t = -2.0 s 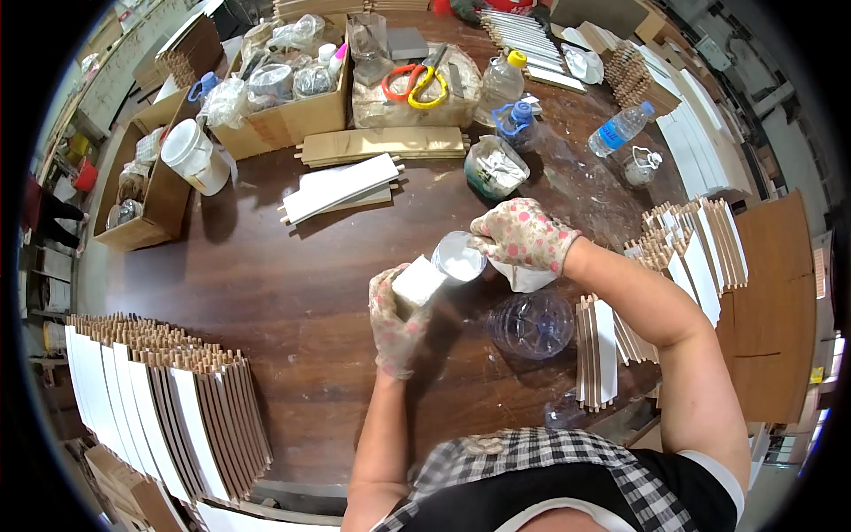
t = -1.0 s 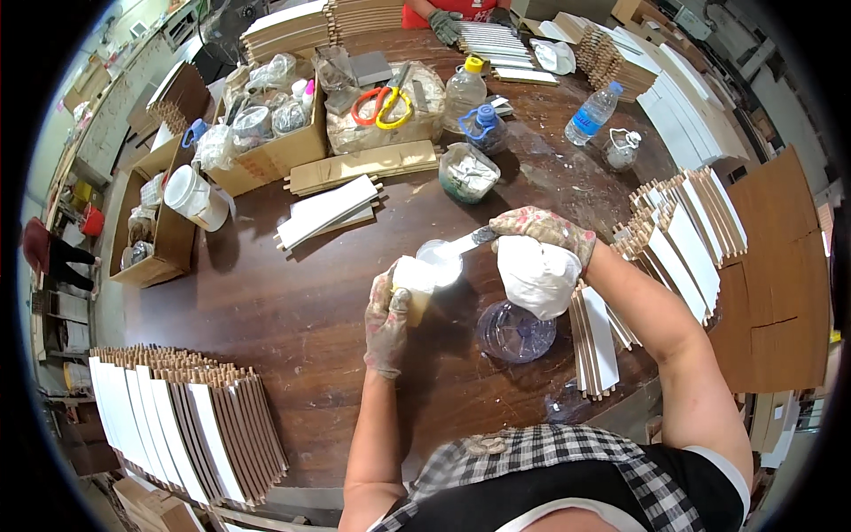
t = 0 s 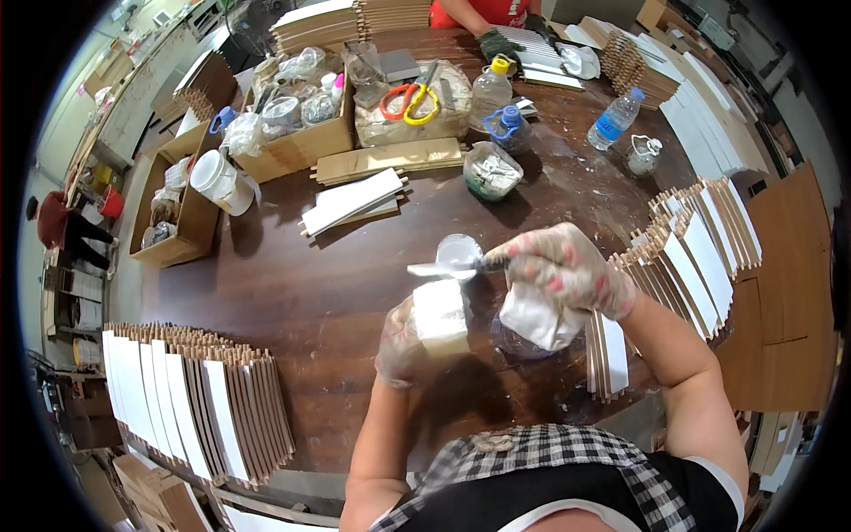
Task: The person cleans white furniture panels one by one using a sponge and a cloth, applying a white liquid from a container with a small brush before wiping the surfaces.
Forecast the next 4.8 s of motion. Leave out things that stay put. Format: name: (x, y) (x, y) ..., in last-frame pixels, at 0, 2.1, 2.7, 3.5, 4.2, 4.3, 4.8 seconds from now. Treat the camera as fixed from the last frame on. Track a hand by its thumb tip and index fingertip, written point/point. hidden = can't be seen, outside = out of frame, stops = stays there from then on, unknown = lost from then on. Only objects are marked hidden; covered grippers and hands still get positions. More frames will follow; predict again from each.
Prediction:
yellow sponge with white coated top: (440, 318) (443, 337) (440, 320) (442, 308) (457, 315) (459, 316) (440, 328)
small flat brush with dark handle: (465, 267) (491, 259) (487, 252) (482, 244) (493, 265) (488, 273) (496, 275)
white cloth: (540, 317) (560, 296) (516, 276) (539, 275) (558, 299) (556, 309) (554, 316)
left hand: (428, 308)/(445, 290) (428, 332)/(448, 308) (427, 305)/(439, 294) (428, 295)/(440, 284) (437, 311)/(447, 284) (441, 314)/(448, 286) (444, 315)/(456, 301)
right hand: (525, 273)/(502, 269) (513, 247)/(507, 256) (473, 247)/(477, 243) (506, 226)/(500, 234) (520, 262)/(504, 257) (518, 259)/(499, 259) (539, 293)/(529, 271)

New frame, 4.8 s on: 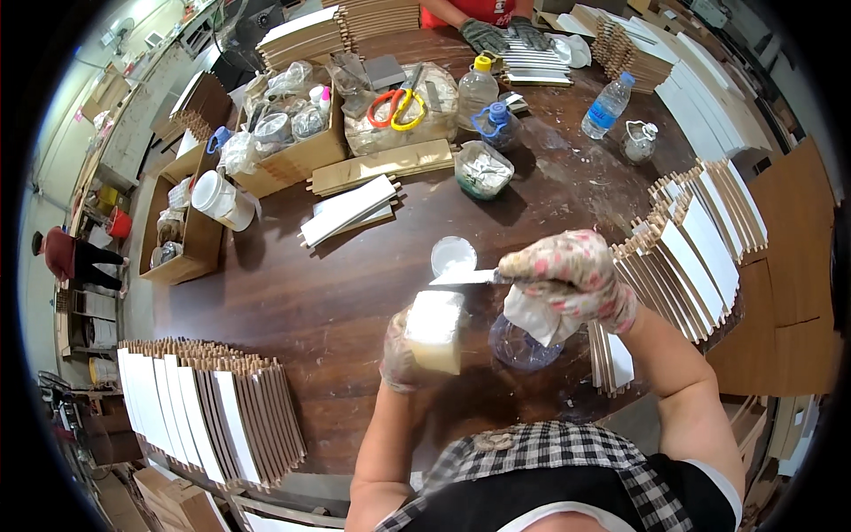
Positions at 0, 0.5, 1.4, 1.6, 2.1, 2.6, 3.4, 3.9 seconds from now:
yellow sponge with white coated top: (435, 330) (439, 340) (449, 328) (451, 317) (448, 305) (456, 325) (416, 312) (418, 293)
small flat brush with dark handle: (479, 277) (477, 322) (478, 311) (483, 305) (473, 312) (489, 281) (480, 257) (443, 248)
white cloth: (540, 314) (533, 349) (521, 350) (521, 346) (537, 334) (551, 323) (528, 321) (521, 325)
left hand: (438, 317)/(449, 302) (474, 348)/(463, 315) (428, 334)/(433, 293) (437, 325)/(432, 285) (446, 314)/(409, 277) (439, 336)/(411, 276) (391, 303)/(401, 282) (390, 285)/(412, 271)
right hand: (525, 291)/(511, 271) (513, 335)/(499, 330) (518, 340)/(507, 315) (523, 349)/(508, 323) (510, 342)/(490, 323) (527, 249)/(511, 257) (518, 266)/(504, 247) (485, 280)/(476, 265)

